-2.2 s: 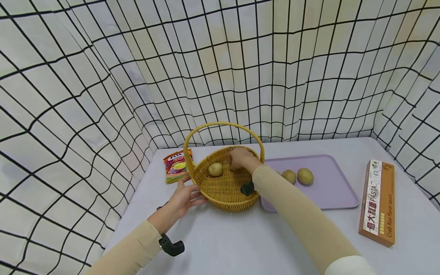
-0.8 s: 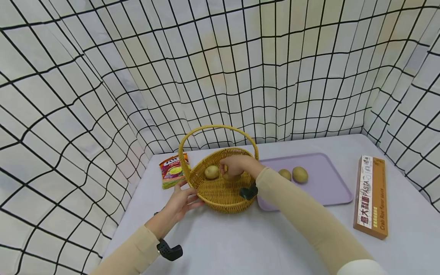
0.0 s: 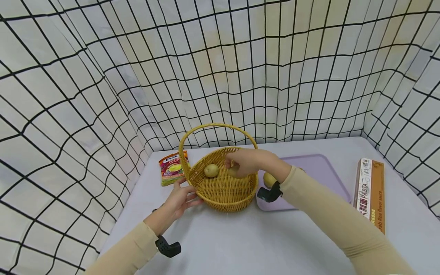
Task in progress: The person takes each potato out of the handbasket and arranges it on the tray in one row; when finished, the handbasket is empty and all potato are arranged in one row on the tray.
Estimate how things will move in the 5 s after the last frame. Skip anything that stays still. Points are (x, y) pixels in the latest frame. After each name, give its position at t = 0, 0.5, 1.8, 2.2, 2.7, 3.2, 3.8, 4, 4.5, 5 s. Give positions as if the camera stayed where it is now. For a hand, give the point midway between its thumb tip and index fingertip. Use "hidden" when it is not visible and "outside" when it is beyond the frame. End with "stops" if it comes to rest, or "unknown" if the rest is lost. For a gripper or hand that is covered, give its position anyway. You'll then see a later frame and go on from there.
darker brown potato: (233, 170) (252, 169) (309, 171) (312, 172) stops
right hand: (223, 171) (240, 171) (296, 167) (299, 167) (301, 168) (303, 167) (303, 167) (304, 163) (283, 158) (260, 164)

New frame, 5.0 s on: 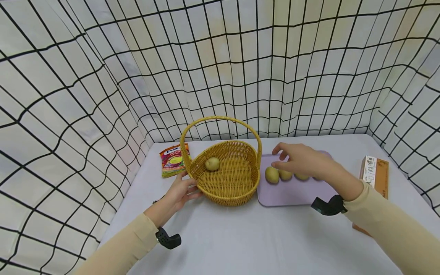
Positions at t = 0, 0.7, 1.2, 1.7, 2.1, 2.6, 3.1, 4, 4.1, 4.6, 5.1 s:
right hand: (263, 161) (233, 166) (220, 165) (216, 163) (215, 162) (203, 160) (203, 163) (208, 164) (209, 166) (213, 168) (210, 165)

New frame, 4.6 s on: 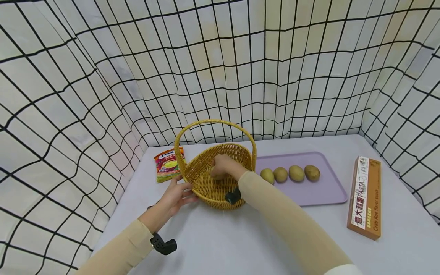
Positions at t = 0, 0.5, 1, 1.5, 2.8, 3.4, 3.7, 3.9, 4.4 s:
pale yellow potato: (214, 172) (214, 170) (216, 169) (226, 168) (275, 165) (306, 162) (320, 164) (324, 164) (324, 172)
right hand: (208, 172) (205, 169) (208, 169) (216, 170) (262, 163) (292, 158) (306, 159) (310, 159) (310, 166)

